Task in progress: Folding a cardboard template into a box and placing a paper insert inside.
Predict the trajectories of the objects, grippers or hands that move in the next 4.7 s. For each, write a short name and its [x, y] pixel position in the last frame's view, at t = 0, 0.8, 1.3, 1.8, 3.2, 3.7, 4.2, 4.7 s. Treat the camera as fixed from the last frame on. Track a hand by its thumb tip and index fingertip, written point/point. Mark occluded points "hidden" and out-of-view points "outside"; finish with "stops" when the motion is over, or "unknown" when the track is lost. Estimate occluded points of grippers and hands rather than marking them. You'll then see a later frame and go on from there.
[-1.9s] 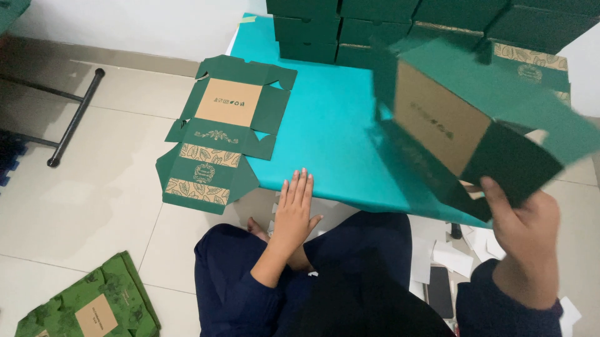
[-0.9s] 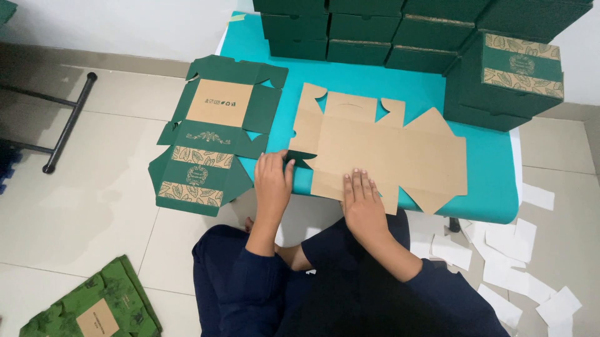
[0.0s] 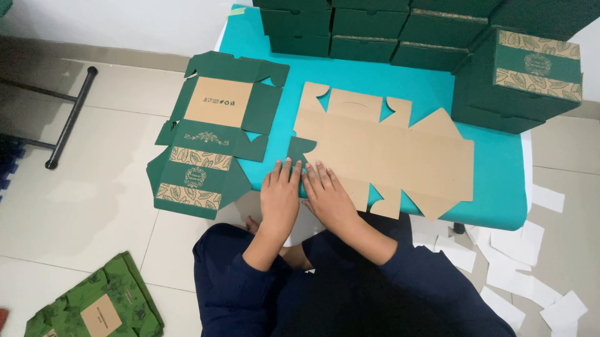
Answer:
left hand: [293, 182]/[300, 162] [295, 186]/[301, 162] [291, 188]/[300, 163] [295, 185]/[301, 163] [324, 203]/[316, 173] [369, 206]/[367, 177] [371, 220]/[376, 179] [374, 218]/[377, 180]
right hand: [303, 201]/[303, 173] [305, 197]/[304, 174] [340, 188]/[337, 162] [340, 171]/[342, 158] [382, 180]/[399, 151] [368, 201]/[368, 183] [372, 208]/[383, 188] [390, 219]/[395, 186]

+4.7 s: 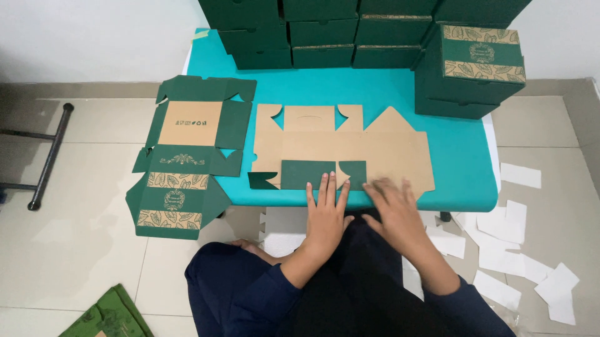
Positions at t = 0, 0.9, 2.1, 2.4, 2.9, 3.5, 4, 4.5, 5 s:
green and brown cardboard box template: [341, 153] [338, 151] [338, 151] [340, 151] [342, 151] [337, 154] [339, 146] [338, 147] [331, 179]
left hand: [352, 218]/[348, 181] [358, 226]/[371, 186] [360, 224]/[373, 185] [359, 223]/[373, 186] [336, 225]/[336, 195] [286, 211]/[297, 188] [308, 228]/[314, 220] [302, 223]/[311, 218] [242, 195]/[250, 184]
right hand: [365, 218]/[365, 184] [392, 179]/[403, 171] [413, 179]/[410, 172] [443, 165]/[430, 154] [404, 219]/[394, 216] [309, 238]/[303, 225] [327, 228]/[322, 216] [354, 221]/[345, 210] [315, 226]/[307, 221]

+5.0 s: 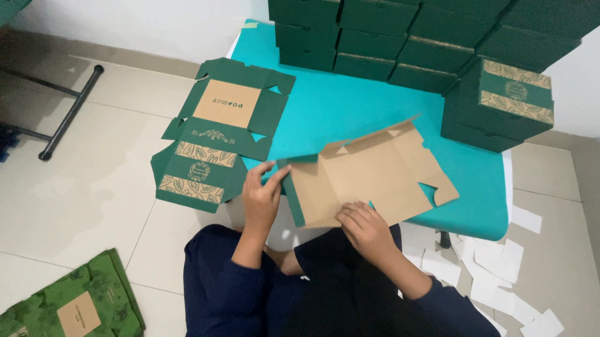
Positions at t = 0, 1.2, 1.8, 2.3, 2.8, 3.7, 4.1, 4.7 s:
green and brown cardboard box template: [366, 178] [386, 175] [379, 179] [375, 175] [374, 176] [377, 168] stops
left hand: [278, 175]/[290, 166] [329, 210]/[319, 184] [329, 215]/[325, 185] [341, 231]/[339, 188] [343, 225]/[338, 190] [351, 223]/[341, 188] [370, 230]/[373, 189] [369, 229]/[375, 194]
right hand: [340, 221]/[334, 214] [343, 225]/[341, 197] [357, 192]/[345, 184] [341, 205]/[344, 186] [351, 222]/[355, 194] [404, 204]/[402, 194] [398, 191]/[393, 180] [404, 221]/[404, 205]

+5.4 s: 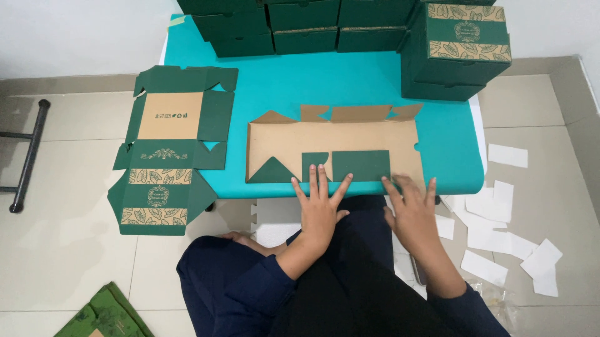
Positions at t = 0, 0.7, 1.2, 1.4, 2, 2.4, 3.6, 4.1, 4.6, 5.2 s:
green and brown cardboard box template: [334, 146] [335, 145] [337, 143] [337, 142] [326, 126] [314, 121] [310, 120] [306, 123] [335, 110] [313, 113]
left hand: [346, 213]/[352, 174] [347, 211]/[353, 174] [383, 165]/[368, 115] [393, 141]/[379, 96] [374, 158]/[361, 126] [339, 140]/[343, 132] [345, 148]/[348, 129] [291, 155]/[292, 148] [332, 145]/[332, 144] [325, 144]/[310, 139]
right hand: [388, 207]/[385, 178] [407, 175]/[442, 151] [410, 172]/[430, 156] [416, 173]/[432, 168] [395, 160]/[397, 152] [383, 139]/[380, 129] [368, 144]/[357, 134] [363, 147]/[355, 138] [369, 145]/[357, 142] [369, 146]/[356, 142]

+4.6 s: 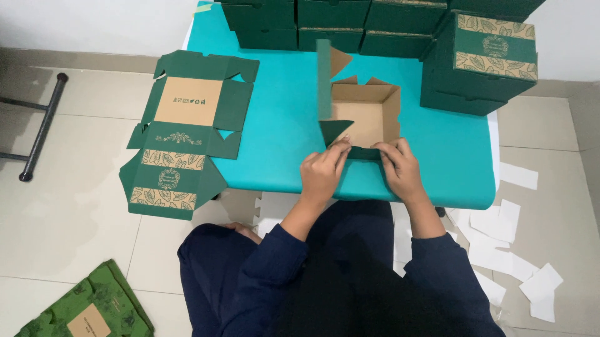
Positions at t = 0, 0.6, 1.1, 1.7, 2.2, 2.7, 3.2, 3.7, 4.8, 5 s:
green and brown cardboard box template: [354, 112] [332, 113] [333, 113] [332, 112] [332, 113] [328, 110] [355, 110] [349, 114] [336, 97] [333, 97]
left hand: [349, 146]/[349, 146] [341, 145]/[327, 139] [341, 147]/[334, 144] [340, 149]/[334, 146] [338, 148]/[336, 148] [333, 147]/[332, 150] [344, 152]/[340, 155] [342, 155]/[347, 148] [342, 163]/[332, 134] [334, 152]/[335, 130]
right hand: [384, 150]/[373, 146] [384, 151]/[372, 146] [385, 152]/[372, 147] [379, 154]/[371, 147] [379, 155]/[369, 150] [372, 159]/[362, 152] [371, 159]/[363, 154] [360, 162]/[358, 156] [342, 180]/[334, 174] [370, 144]/[368, 131]

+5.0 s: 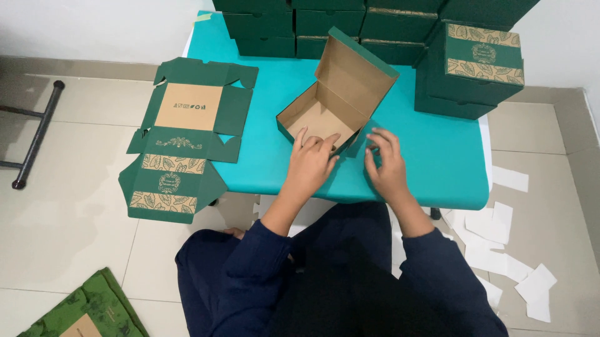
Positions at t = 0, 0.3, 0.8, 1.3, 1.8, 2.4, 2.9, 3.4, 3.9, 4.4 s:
green and brown cardboard box template: [334, 103] [337, 102] [343, 102] [345, 100] [345, 103] [353, 105] [353, 105] [353, 105] [346, 108] [346, 106]
left hand: [334, 156]/[336, 135] [333, 152]/[338, 137] [333, 152]/[340, 136] [337, 155]/[340, 136] [333, 159]/[340, 138] [334, 160]/[338, 146] [335, 161]/[335, 152] [335, 160]/[335, 151] [337, 160]/[335, 151] [333, 149]/[327, 149]
right hand: [370, 148]/[368, 135] [350, 139]/[349, 130] [366, 131]/[362, 129] [361, 134]/[361, 132] [357, 138]/[353, 135] [363, 139]/[352, 137] [366, 139]/[354, 139] [363, 140]/[351, 138] [352, 145]/[342, 140] [352, 145]/[343, 137]

